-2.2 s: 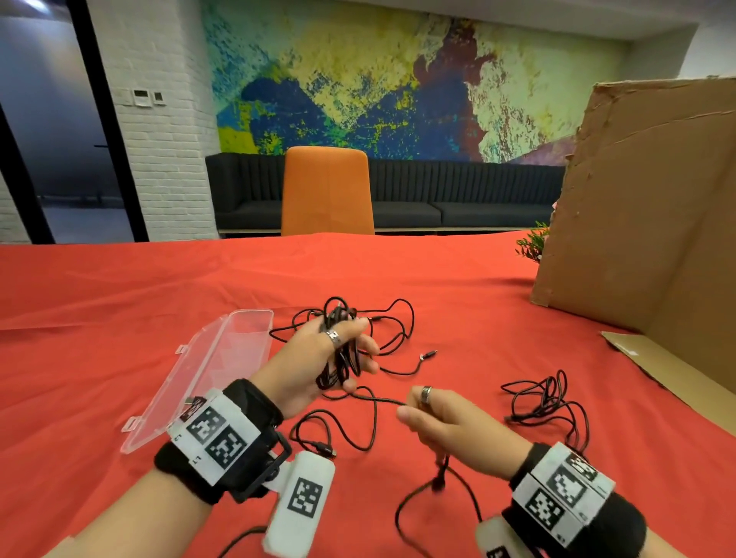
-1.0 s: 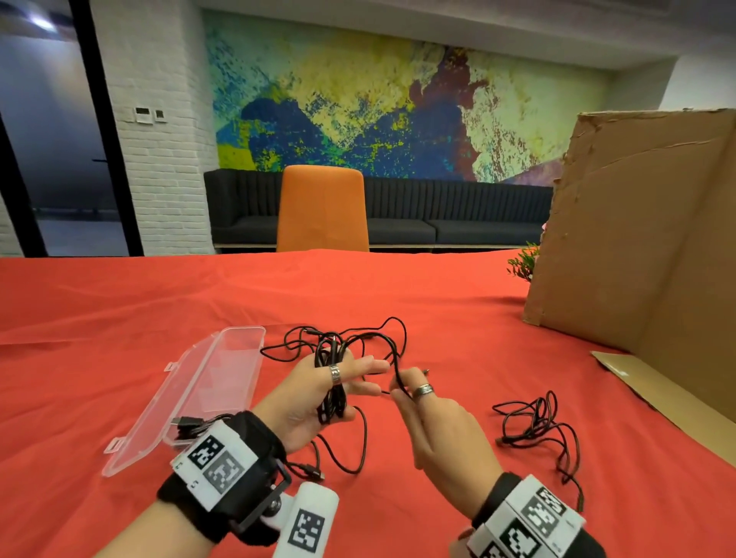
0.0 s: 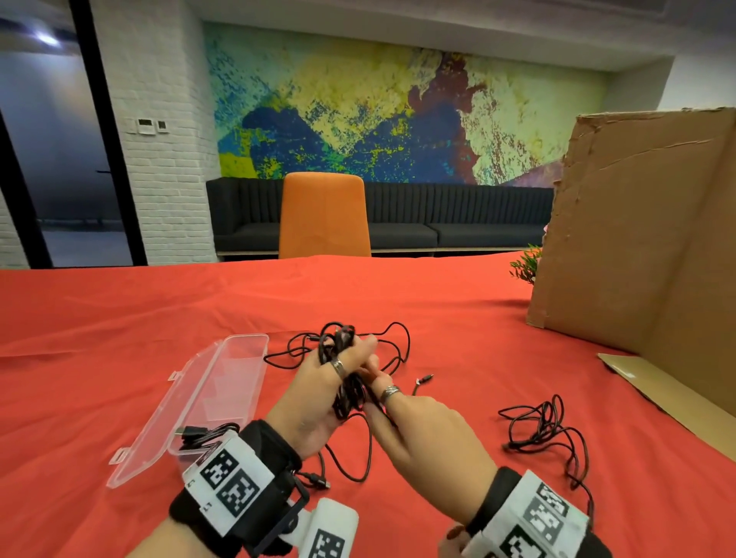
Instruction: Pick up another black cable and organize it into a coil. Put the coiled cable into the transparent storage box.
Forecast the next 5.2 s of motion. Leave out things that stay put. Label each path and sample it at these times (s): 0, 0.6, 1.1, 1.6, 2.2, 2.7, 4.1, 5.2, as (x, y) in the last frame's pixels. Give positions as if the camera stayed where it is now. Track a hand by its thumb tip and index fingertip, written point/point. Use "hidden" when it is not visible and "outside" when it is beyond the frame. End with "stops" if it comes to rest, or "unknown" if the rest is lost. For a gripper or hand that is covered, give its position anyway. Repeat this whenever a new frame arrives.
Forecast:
black cable: (344, 370) (304, 347) (370, 408) (328, 374) (339, 381) (338, 393) (265, 388) (214, 355)
left hand: (386, 341)/(371, 361) (333, 305)/(329, 338) (388, 438)/(375, 424) (364, 359)/(369, 354) (383, 394)/(381, 365) (363, 347)/(364, 382) (297, 364)/(276, 365) (236, 331)/(234, 353)
right hand: (361, 408)/(365, 412) (421, 414)/(412, 410) (420, 384)/(431, 389) (393, 445)/(395, 438) (390, 397)/(394, 425) (398, 420)/(400, 426) (367, 417)/(343, 423) (195, 382)/(204, 374)

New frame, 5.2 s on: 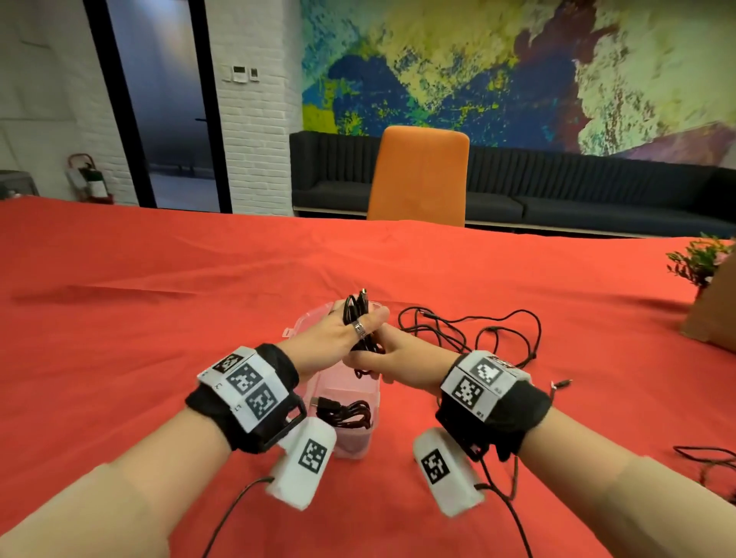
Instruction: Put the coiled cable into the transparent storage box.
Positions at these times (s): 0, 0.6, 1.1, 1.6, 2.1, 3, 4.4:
black cable: (361, 328) (334, 358) (353, 369) (345, 378) (343, 378) (357, 383) (362, 383)
left hand: (393, 306)/(381, 328) (348, 364)/(353, 350) (345, 387)/(352, 363) (350, 384)/(352, 361) (337, 384)/(342, 364) (331, 380)/(347, 368) (334, 371)/(354, 378)
right hand: (341, 355)/(345, 345) (353, 371)/(356, 356) (354, 390)/(357, 350) (367, 374)/(362, 372) (351, 382)/(362, 376) (359, 370)/(352, 369) (374, 362)/(360, 363)

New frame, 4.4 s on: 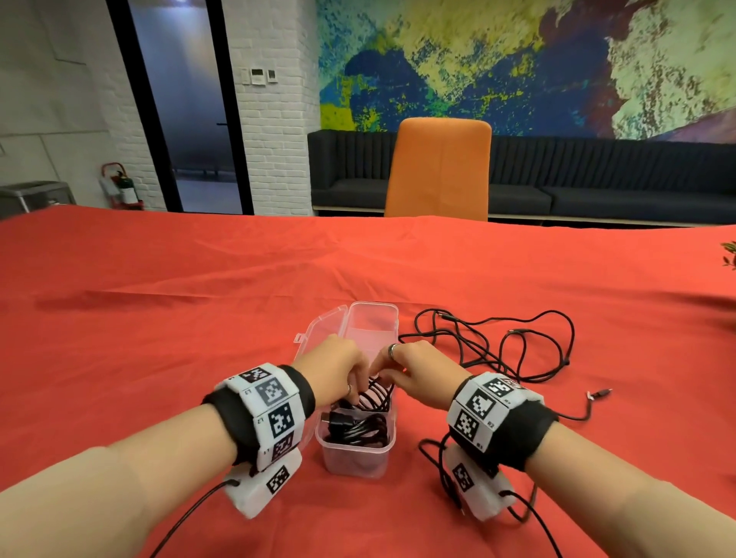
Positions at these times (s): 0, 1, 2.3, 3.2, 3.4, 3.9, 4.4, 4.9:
black cable: (373, 395) (359, 393) (353, 394) (365, 389) (360, 392) (367, 389) stops
left hand: (343, 382)/(364, 389) (329, 378)/(353, 392) (332, 388)/(344, 377) (344, 382)/(352, 381) stops
right hand: (386, 371)/(371, 372) (374, 394)/(376, 394) (364, 374)/(356, 359) (364, 368)/(358, 359) (370, 402)/(369, 388) (382, 343)/(406, 363) (379, 350)/(402, 351) (363, 368)/(372, 374)

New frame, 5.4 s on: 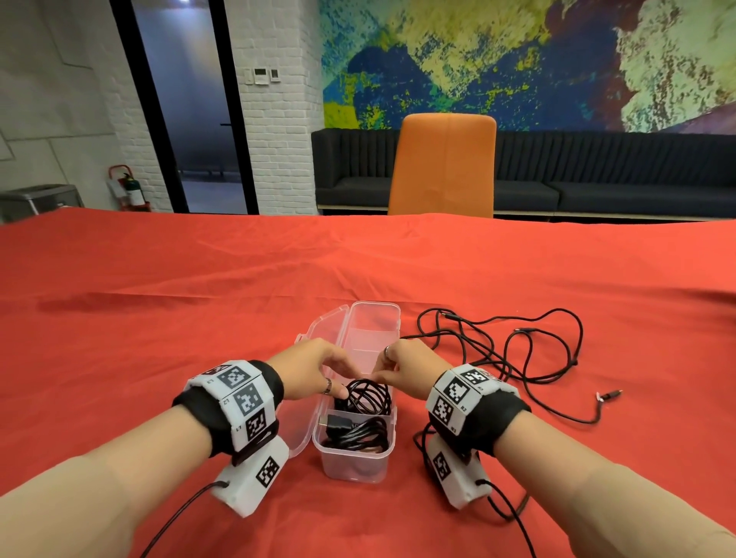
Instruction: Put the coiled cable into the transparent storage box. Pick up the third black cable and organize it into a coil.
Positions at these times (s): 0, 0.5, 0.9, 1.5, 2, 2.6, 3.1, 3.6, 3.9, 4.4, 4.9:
black cable: (546, 408) (546, 408) (546, 408) (546, 408) (546, 408) (546, 408) (546, 408) (546, 408) outside outside outside
left hand: (348, 391)/(363, 375) (348, 394)/(351, 383) (334, 389)/(351, 366) (334, 390)/(353, 369) (319, 377)/(349, 386) (332, 396)/(357, 383) (360, 380)/(370, 356) (490, 411)/(484, 385) (475, 448)/(484, 470) (535, 377)/(559, 386) (628, 463)/(585, 457)
right hand: (371, 377)/(378, 386) (381, 382)/(382, 382) (376, 370)/(362, 358) (376, 388)/(374, 374) (363, 383)/(366, 379) (371, 386)/(363, 374) (416, 377)/(400, 362) (557, 417)/(553, 395) (547, 504)/(509, 471) (618, 405)/(674, 465) outside

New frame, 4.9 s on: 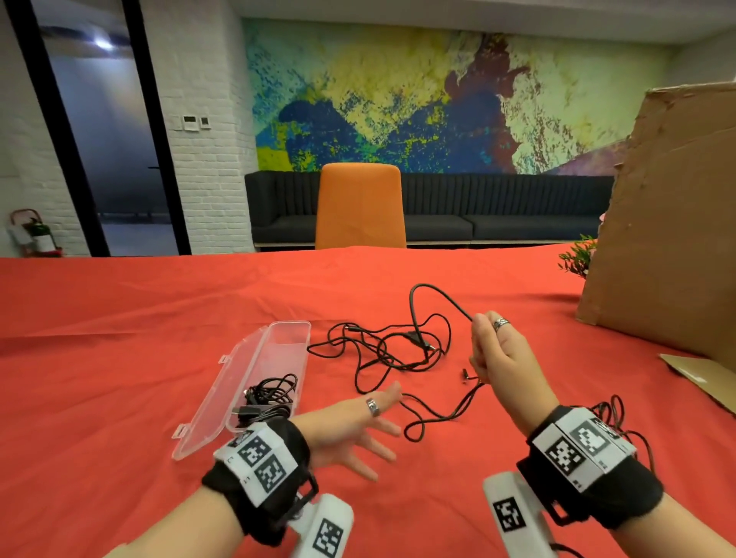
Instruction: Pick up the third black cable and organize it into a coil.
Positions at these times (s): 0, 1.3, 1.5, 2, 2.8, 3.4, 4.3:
black cable: (466, 351) (385, 390) (357, 414) (375, 382) (365, 364) (371, 406) (351, 342)
left hand: (408, 383)/(412, 399) (305, 279)/(316, 308) (394, 313)/(376, 336) (399, 401)/(413, 396) (379, 347)/(385, 330) (411, 387)/(414, 401) (379, 331)/(367, 315)
right hand: (473, 314)/(484, 344) (419, 405)/(431, 427) (409, 411)/(409, 403) (406, 359)/(426, 373) (381, 423)/(380, 421) (401, 374)/(401, 368) (374, 395)/(374, 396)

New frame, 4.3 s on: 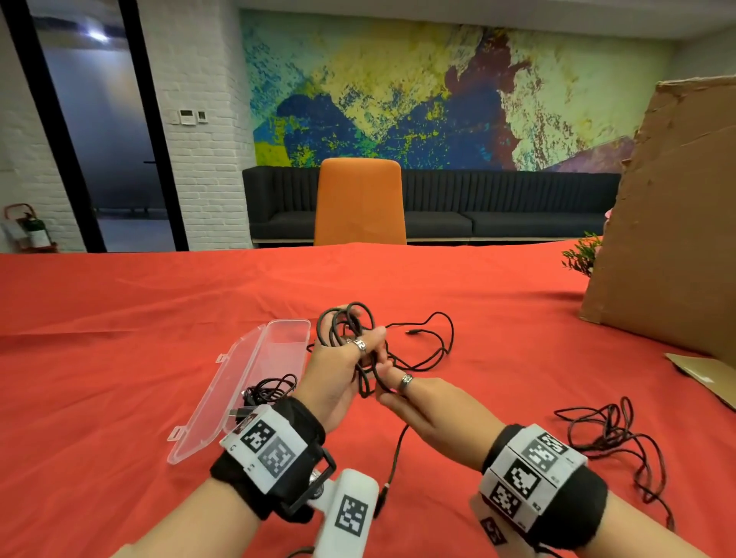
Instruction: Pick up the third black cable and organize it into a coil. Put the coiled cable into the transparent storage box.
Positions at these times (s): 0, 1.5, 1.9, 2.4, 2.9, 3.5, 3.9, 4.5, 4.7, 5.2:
black cable: (354, 343) (324, 358) (299, 388) (270, 424) (256, 416) (258, 408) (260, 402) (257, 407) (260, 401) (270, 354)
left hand: (383, 331)/(371, 315) (354, 342)/(356, 335) (351, 364)/(342, 373) (296, 458)/(291, 444) (273, 429)/(291, 408) (262, 432)/(297, 402) (272, 433)/(294, 402) (277, 447)/(298, 410) (272, 435)/(290, 410) (273, 362)/(288, 349)
right hand: (378, 399)/(378, 399) (340, 409)/(347, 429) (332, 403)/(351, 407) (279, 393)/(259, 383) (278, 376)/(278, 376) (291, 396)/(288, 392) (300, 376)/(288, 374) (274, 391)/(266, 389) (277, 380)/(271, 376) (274, 339)/(270, 333)

